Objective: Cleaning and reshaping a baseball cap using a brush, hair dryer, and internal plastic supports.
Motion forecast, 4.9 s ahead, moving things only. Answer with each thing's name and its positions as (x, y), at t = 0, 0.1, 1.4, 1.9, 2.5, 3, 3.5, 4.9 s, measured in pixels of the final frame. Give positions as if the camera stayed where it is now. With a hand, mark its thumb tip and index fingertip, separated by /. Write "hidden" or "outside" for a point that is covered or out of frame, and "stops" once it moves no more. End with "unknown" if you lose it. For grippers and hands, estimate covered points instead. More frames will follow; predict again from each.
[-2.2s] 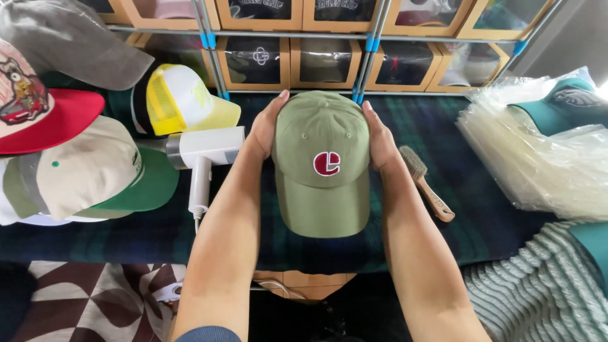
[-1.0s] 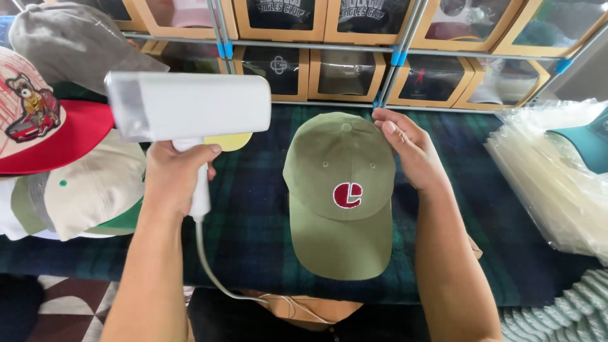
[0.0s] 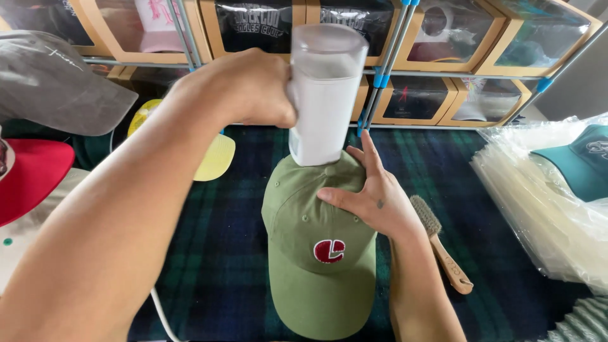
white handheld steamer (hair dryer): (323, 95) (338, 96) (350, 98) (324, 102) (206, 198) (206, 201) (205, 186) (213, 189)
left hand: (279, 119)/(282, 109) (294, 116)/(296, 106) (313, 114)/(315, 105) (289, 121)/(292, 112) (210, 203)/(212, 208) (222, 224)/(220, 233) (220, 209)/(220, 218) (220, 216)/(216, 221)
right hand: (322, 189)/(365, 129) (322, 190)/(370, 127) (380, 138)/(329, 154) (376, 140)/(327, 147) (382, 139)/(330, 145) stops

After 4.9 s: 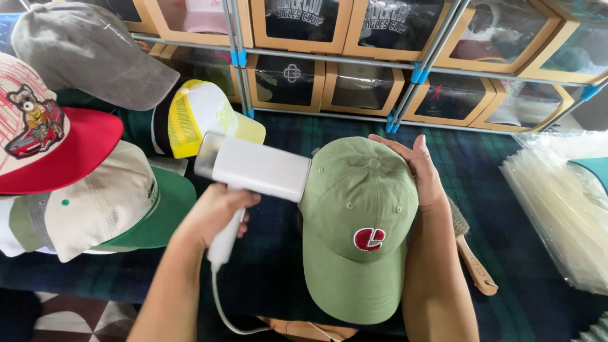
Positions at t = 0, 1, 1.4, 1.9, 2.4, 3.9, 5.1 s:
white handheld steamer (hair dryer): (251, 173) (254, 176) (324, 94) (415, 93) (361, 83) (263, 146) (275, 90)
left hand: (256, 199)/(251, 204) (258, 200)/(251, 206) (313, 127)/(289, 113) (369, 107)/(393, 67) (328, 101)/(327, 89) (268, 178)/(261, 174) (290, 151)/(290, 127)
right hand: (425, 136)/(369, 137) (425, 134)/(370, 137) (399, 145)/(378, 137) (386, 170)/(382, 146) (385, 172)/(380, 147) (398, 157)/(385, 136) (449, 202)/(422, 189)

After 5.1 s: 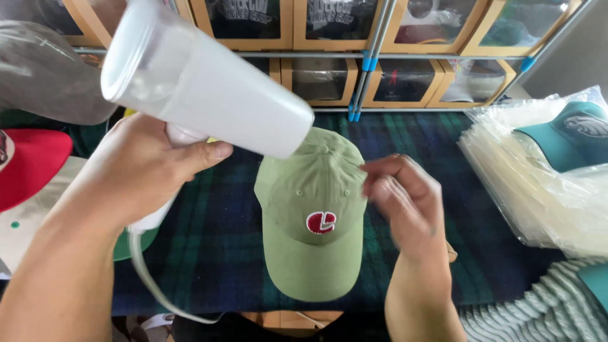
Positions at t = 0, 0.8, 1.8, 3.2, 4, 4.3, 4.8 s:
white handheld steamer (hair dryer): (204, 93) (466, 121) (364, 84) (433, 186) (376, 98) (398, 109) (412, 134)
left hand: (224, 149)/(228, 127) (276, 230)/(241, 205) (309, 119)/(316, 132) (295, 137)/(309, 128) (307, 137)/(303, 134) (300, 137)/(303, 130) (295, 136)/(299, 129)
right hand: (378, 180)/(361, 171) (466, 167)/(471, 169) (384, 96)/(382, 86) (438, 209)/(428, 213) (396, 120)/(404, 115) (413, 122)/(409, 135) (429, 167)/(422, 160)

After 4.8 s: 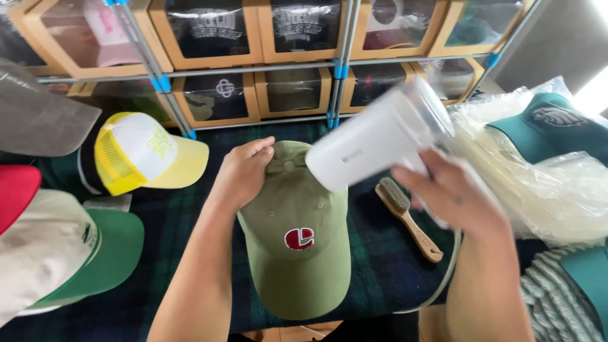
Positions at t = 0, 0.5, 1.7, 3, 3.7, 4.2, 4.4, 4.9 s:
white handheld steamer (hair dryer): (382, 139) (357, 138) (394, 146) (395, 145) (319, 100) (301, 98) (317, 89) (404, 168)
left hand: (266, 149)/(272, 141) (267, 151)/(276, 142) (267, 150)/(275, 141) (268, 150)/(277, 140) (261, 145)/(279, 141) (251, 144)/(260, 136) (278, 183)/(274, 157) (262, 175)/(261, 153)
right hand: (400, 171)/(396, 163) (373, 146)/(373, 159) (405, 176)/(409, 180) (403, 164)/(398, 170) (337, 123)/(343, 110) (321, 115)/(329, 101) (331, 94)/(346, 104) (415, 186)/(411, 183)

